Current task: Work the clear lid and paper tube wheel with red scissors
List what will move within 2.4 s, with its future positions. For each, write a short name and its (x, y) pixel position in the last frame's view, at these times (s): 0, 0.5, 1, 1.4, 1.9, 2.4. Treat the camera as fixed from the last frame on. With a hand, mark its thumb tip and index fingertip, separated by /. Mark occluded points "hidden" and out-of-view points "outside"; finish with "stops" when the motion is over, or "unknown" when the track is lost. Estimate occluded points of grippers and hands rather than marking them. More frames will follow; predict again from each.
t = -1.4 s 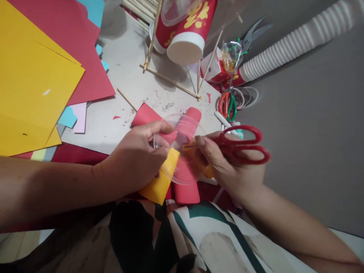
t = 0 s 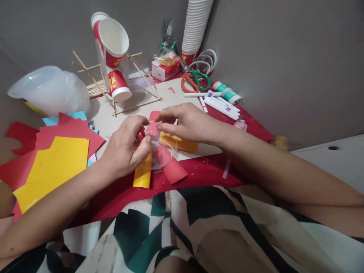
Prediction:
red-handled scissors: (142, 135) (142, 129) (158, 130) (160, 136) (164, 139) (165, 138)
clear lid wheel with red and yellow paper tubes: (158, 147) (157, 147) (157, 149) (151, 151) stops
left hand: (147, 137)/(150, 129) (147, 131)/(152, 127) (156, 136)/(163, 131) (131, 138)/(131, 106) (26, 111)/(18, 108) (39, 106)/(33, 103)
right hand: (158, 128)/(154, 127) (158, 137)/(156, 135) (157, 138)/(153, 138) (149, 143)/(151, 150) (151, 144)/(152, 146) (153, 143)/(152, 146)

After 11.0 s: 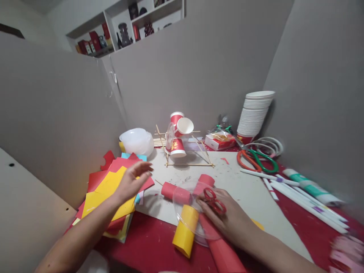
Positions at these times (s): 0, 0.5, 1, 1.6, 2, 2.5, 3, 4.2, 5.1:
red-handled scissors: (209, 200) (214, 191) (228, 196) (235, 199) (243, 195) (230, 193) (215, 182) (210, 185) (209, 187)
clear lid wheel with red and yellow paper tubes: (196, 206) (196, 206) (203, 209) (202, 208) (204, 207) (204, 205) (205, 206) (201, 204) (198, 210)
left hand: (151, 173)/(152, 168) (187, 191)/(186, 185) (193, 202)/(195, 196) (182, 196)/(184, 186) (181, 194)/(179, 182) (185, 197)/(184, 187) (201, 220)/(201, 206) (211, 240)/(217, 220) (174, 205)/(167, 189)
right hand: (200, 198)/(198, 205) (202, 195)/(200, 197) (206, 191)/(210, 197) (215, 190)/(219, 205) (224, 183)/(225, 182) (225, 182)/(220, 182) (199, 173)/(210, 188) (199, 186)/(204, 192) (198, 187)/(205, 193)

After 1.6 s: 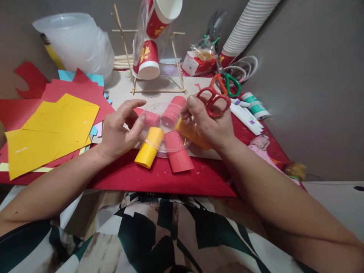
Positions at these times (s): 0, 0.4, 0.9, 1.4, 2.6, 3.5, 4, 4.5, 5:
red-handled scissors: (208, 105) (219, 99) (201, 103) (191, 82) (179, 97) (177, 101) (183, 92) (177, 86) (172, 93)
clear lid wheel with red and yellow paper tubes: (164, 129) (166, 129) (165, 128) (168, 125) (162, 127) (160, 130) (167, 128) (165, 115) (163, 120)
left hand: (143, 118)/(146, 105) (142, 118)/(140, 105) (146, 121)/(146, 112) (161, 138)/(164, 125) (167, 154)/(176, 137) (132, 130)/(124, 116) (152, 123)/(140, 109) (154, 113)/(146, 104) (153, 117)/(148, 107)
right hand: (188, 96)/(185, 119) (203, 83)/(199, 90) (203, 84)/(191, 94) (171, 68)/(181, 97) (165, 102)/(169, 109) (163, 104)/(170, 110) (167, 96)/(177, 106) (163, 95)/(179, 99) (159, 99)/(176, 103)

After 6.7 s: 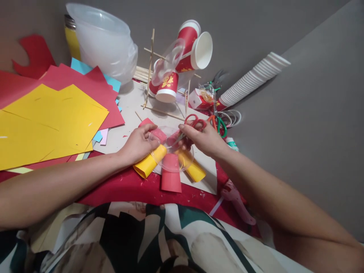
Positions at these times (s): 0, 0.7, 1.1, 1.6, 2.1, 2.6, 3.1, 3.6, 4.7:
red-handled scissors: (191, 126) (192, 124) (193, 130) (190, 127) (188, 135) (193, 133) (190, 134) (189, 131) (191, 134)
right hand: (173, 126)/(180, 139) (177, 126)/(184, 137) (177, 132)/(185, 143) (173, 128)/(183, 140) (172, 138)/(184, 145) (175, 133)/(186, 145) (173, 133)/(184, 145) (172, 131)/(185, 143) (177, 138)/(183, 143)

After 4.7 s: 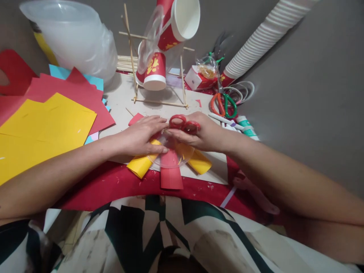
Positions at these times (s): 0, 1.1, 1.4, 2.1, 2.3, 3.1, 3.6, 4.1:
red-handled scissors: (181, 126) (173, 131) (183, 121) (173, 149) (182, 122) (175, 122) (180, 128) (174, 121)
right hand: (165, 134)/(174, 138) (162, 140)/(168, 142) (167, 119)/(179, 137) (165, 145)/(173, 150) (165, 122)/(178, 136) (159, 132)/(174, 139) (164, 127)/(180, 142) (158, 125)/(173, 138)

